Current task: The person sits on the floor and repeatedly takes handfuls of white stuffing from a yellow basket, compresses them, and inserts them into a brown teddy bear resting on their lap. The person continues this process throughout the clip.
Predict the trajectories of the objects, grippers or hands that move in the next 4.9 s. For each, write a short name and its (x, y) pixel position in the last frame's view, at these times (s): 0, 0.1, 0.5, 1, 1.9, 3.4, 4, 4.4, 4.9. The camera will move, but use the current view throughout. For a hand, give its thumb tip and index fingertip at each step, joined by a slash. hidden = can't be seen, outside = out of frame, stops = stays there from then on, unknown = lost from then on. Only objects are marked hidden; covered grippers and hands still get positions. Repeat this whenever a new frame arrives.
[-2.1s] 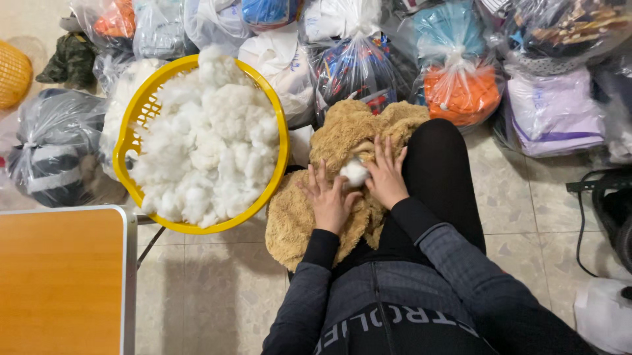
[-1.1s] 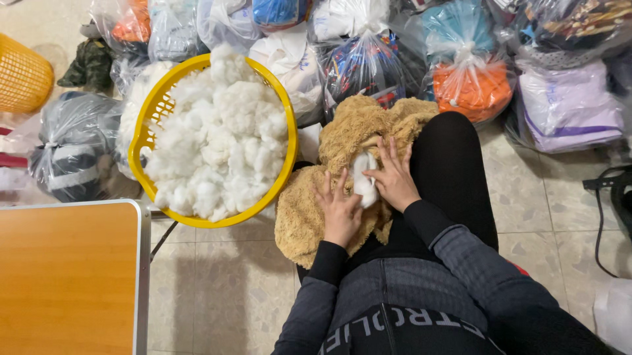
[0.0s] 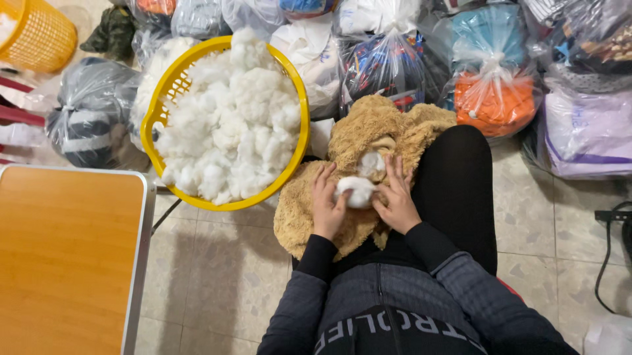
clump of white stuffing: (355, 191) (353, 190) (325, 153) (278, 96) (275, 76) hidden hidden hidden hidden
clump of white stuffing: hidden hidden hidden hidden hidden (377, 159) (378, 159) (375, 172) (378, 182)
left hand: (349, 188)/(345, 183) (348, 191)/(344, 186) (319, 154)/(314, 153) (274, 99)/(267, 104) (289, 91)/(285, 83) (374, 152)/(369, 143) (368, 163)/(366, 162) (366, 179)/(367, 182) (361, 196)/(366, 196)
right hand: (374, 197)/(375, 192) (374, 197)/(376, 195) (373, 197)/(372, 184) (324, 163)/(320, 140) (312, 141)/(308, 116) (384, 161)/(388, 161) (381, 167)/(385, 148) (386, 166)/(392, 170) (390, 187)/(393, 191)

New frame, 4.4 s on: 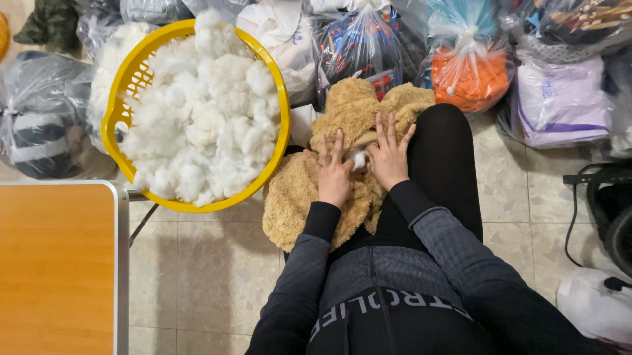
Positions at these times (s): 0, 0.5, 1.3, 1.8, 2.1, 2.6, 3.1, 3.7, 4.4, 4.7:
clump of white stuffing: (357, 159) (361, 169) (360, 156) (365, 155) (364, 159) (362, 169) (364, 193) (343, 197) (244, 148) hidden
left hand: (349, 167)/(350, 169) (346, 184)/(351, 184) (359, 185)/(351, 175) (366, 165)/(359, 143) (352, 167)/(355, 162) (349, 184)/(355, 178) (353, 204)/(356, 194) (345, 199)/(347, 182) (251, 153)/(239, 135) (272, 130)/(275, 108)
right hand: (368, 152)/(374, 155) (374, 173)/(377, 176) (372, 172)/(373, 168) (376, 159)/(381, 154) (375, 166)/(381, 165) (374, 186)/(380, 182) (378, 197)/(384, 196) (360, 203)/(350, 188) (330, 196)/(313, 181) (327, 195)/(310, 182)

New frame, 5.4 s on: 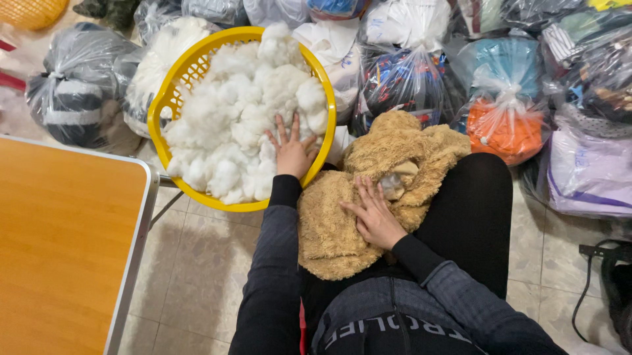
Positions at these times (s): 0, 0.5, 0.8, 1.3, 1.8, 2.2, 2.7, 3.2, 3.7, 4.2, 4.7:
brown teddy bear: (373, 192) (373, 192) (377, 190) (377, 188) (379, 185) (382, 186) (386, 188) (385, 189) (380, 189) stops
clump of white stuffing: hidden hidden hidden hidden hidden hidden (389, 182) (394, 197) (399, 197) (395, 200) (390, 198)
left hand: (318, 151)/(319, 137) (331, 168)/(336, 159) (382, 187)/(382, 184) (384, 189)/(384, 176) (387, 172)/(382, 166) (379, 170)/(373, 179) (383, 186)/(386, 188) (382, 205)/(389, 204) (382, 213)/(390, 212) (383, 220)/(388, 222) (391, 208)/(381, 195)
right hand: (360, 218)/(341, 201) (400, 205)/(393, 191) (407, 193)/(407, 189) (388, 184)/(393, 172) (398, 176)/(402, 177) (395, 176)/(401, 180) (400, 181)/(396, 174) (411, 197)/(407, 199) (416, 213)/(412, 213) (410, 225)/(410, 225) (395, 230)/(392, 212)

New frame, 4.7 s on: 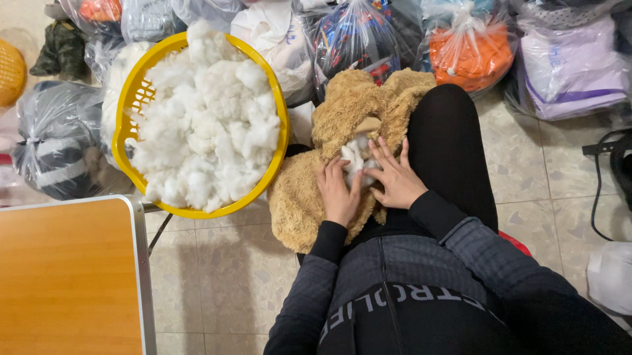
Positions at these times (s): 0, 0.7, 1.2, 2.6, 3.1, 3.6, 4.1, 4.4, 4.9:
brown teddy bear: (346, 160) (342, 157) (343, 157) (342, 161) (345, 161) (345, 162) (346, 160) (347, 160) (333, 164)
clump of white stuffing: (357, 162) (362, 173) (363, 175) (361, 176) (361, 173) (359, 173) (357, 176) (363, 180) (343, 172)
left hand: (359, 172)/(347, 162) (359, 186)/(360, 180) (352, 182)/(351, 177) (349, 181)/(350, 177) (356, 180)/(350, 165) (355, 181)/(347, 162) (346, 176)/(344, 159) (369, 193)/(359, 167) (337, 186)/(338, 163)
right hand: (373, 192)/(366, 175) (360, 151)/(350, 144) (378, 183)/(376, 178) (366, 184)/(375, 184) (377, 189)/(381, 184) (378, 176)/(381, 175) (372, 191)/(375, 187) (375, 192)/(374, 187) (355, 187)/(351, 178)

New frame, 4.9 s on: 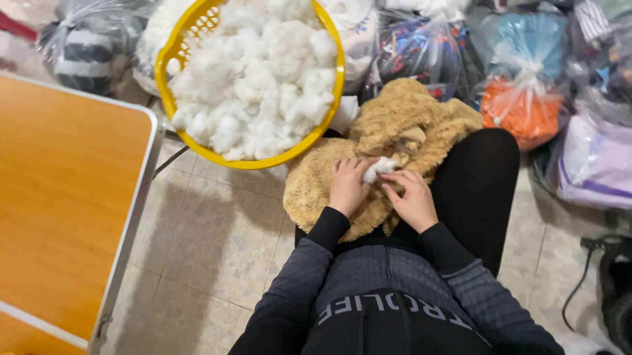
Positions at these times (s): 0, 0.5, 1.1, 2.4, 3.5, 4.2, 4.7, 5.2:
brown teddy bear: (371, 158) (356, 162) (352, 157) (376, 158) stops
clump of white stuffing: (378, 169) (259, 109) hidden hidden hidden hidden hidden hidden
left hand: (366, 180)/(377, 159) (269, 105)/(248, 89) (292, 113)/(288, 103) (374, 157)/(372, 140) (385, 160)/(387, 134) (392, 159)/(381, 148) (391, 159)/(400, 157) (401, 154)/(402, 155)
right hand: (385, 187)/(384, 177) (325, 164)/(320, 145) (325, 174)/(322, 164) (379, 170)/(378, 155) (400, 130)/(407, 125) (411, 162)/(412, 168) (411, 168)/(412, 172) (403, 164)/(403, 163)

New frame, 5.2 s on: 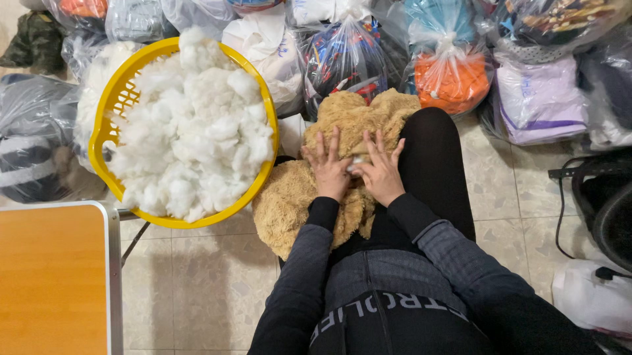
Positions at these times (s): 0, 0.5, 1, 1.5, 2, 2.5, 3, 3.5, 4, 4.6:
clump of white stuffing: (357, 163) (352, 159) (351, 164) (348, 169) (350, 174) (349, 177) (347, 164) (344, 160) (346, 182) (350, 203)
left hand: (353, 160)/(355, 160) (342, 170)/(347, 169) (340, 182)/(346, 185) (340, 185)/(345, 186) (331, 176)/(340, 169) (338, 187)/(343, 185) (325, 169)/(331, 160) (329, 154)/(330, 159) (331, 184)/(337, 184) (340, 187)/(345, 185)
right hand: (358, 170)/(357, 170) (381, 150)/(367, 133) (379, 147)/(367, 131) (364, 155)/(357, 152) (368, 180)/(371, 186) (368, 189)/(367, 191) (359, 151)/(361, 151) (363, 159)/(352, 152) (364, 180)/(356, 179) (358, 191)/(347, 178)

